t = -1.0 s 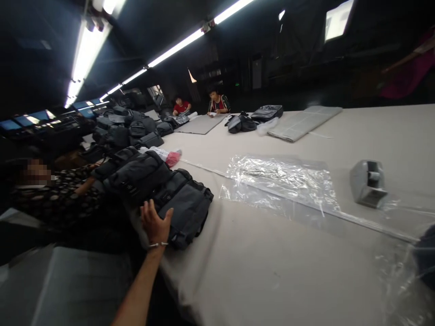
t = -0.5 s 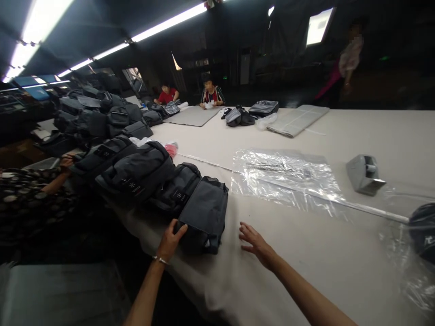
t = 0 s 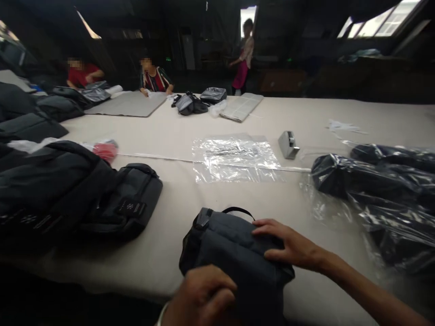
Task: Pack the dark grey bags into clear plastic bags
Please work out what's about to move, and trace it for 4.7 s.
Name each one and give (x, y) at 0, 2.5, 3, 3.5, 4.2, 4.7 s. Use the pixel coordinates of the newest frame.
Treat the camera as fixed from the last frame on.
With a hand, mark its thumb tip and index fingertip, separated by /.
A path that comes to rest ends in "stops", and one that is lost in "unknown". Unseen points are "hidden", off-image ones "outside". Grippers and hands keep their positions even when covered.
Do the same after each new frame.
dark grey bag: (236, 258) (255, 220) (256, 221) (256, 222) (264, 193) (264, 193)
left hand: (228, 295)/(235, 290) (246, 195)/(245, 191) unknown
right hand: (267, 253)/(255, 234) (290, 225)/(271, 231) unknown

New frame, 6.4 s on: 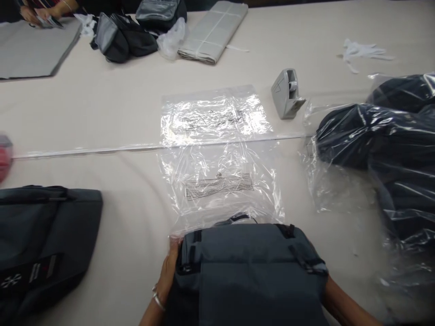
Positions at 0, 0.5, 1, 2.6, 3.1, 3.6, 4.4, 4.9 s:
dark grey bag: (251, 265) (251, 277) (246, 286) (231, 270) (231, 254) (231, 237) (214, 202) (217, 202)
clear plastic bag: (224, 188) (224, 198) (233, 218) (231, 241) (229, 240) (227, 240) (220, 230) (227, 222)

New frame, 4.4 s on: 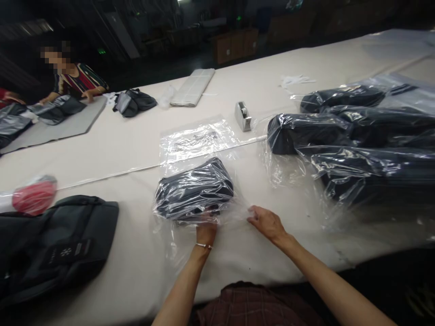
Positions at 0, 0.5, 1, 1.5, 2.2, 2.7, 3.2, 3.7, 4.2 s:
clear plastic bag: (198, 206) (209, 207) (214, 212) (204, 212) (198, 213) (201, 212) (201, 212) (200, 214) (199, 220)
right hand: (249, 217)/(250, 214) (263, 213)/(266, 219) (264, 215)/(265, 207) (225, 209)/(221, 212) (188, 212)/(170, 198) (197, 225)/(174, 214) (265, 217)/(266, 217) (259, 209)/(265, 218) (271, 215)/(274, 206)

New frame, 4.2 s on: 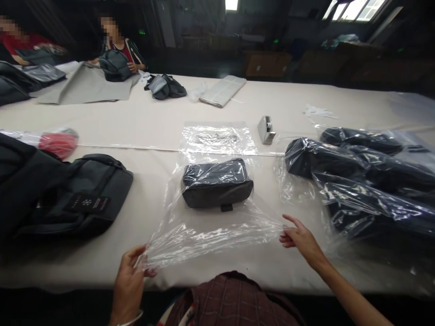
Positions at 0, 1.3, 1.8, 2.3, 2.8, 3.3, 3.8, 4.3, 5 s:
clear plastic bag: (216, 208) (221, 200) (218, 191) (215, 181) (216, 190) (215, 189) (217, 187) (217, 186) (214, 184)
left hand: (150, 255)/(143, 248) (149, 237)/(157, 221) unknown
right hand: (281, 225)/(282, 217) (282, 222)/(273, 220) unknown

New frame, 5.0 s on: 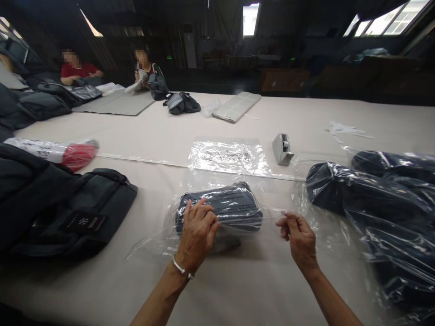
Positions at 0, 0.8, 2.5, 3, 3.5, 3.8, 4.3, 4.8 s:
dark grey bag: (219, 211) (215, 214) hidden hidden (212, 220) (213, 220) (213, 223) (219, 220)
clear plastic bag: (217, 217) (215, 216) hidden hidden (219, 207) (216, 209) stops
piece of clear tape: hidden hidden hidden hidden (290, 168) (260, 192) (229, 206) hidden
right hand: (290, 215)/(284, 215) (247, 252)/(233, 239) unknown

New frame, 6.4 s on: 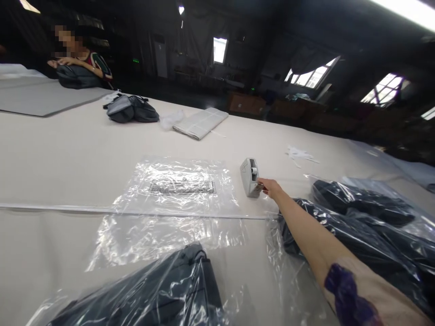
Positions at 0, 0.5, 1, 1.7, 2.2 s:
piece of clear tape: hidden (259, 202) (226, 246) hidden outside
right hand: (259, 174)/(259, 175) (264, 185)/(263, 186) unknown

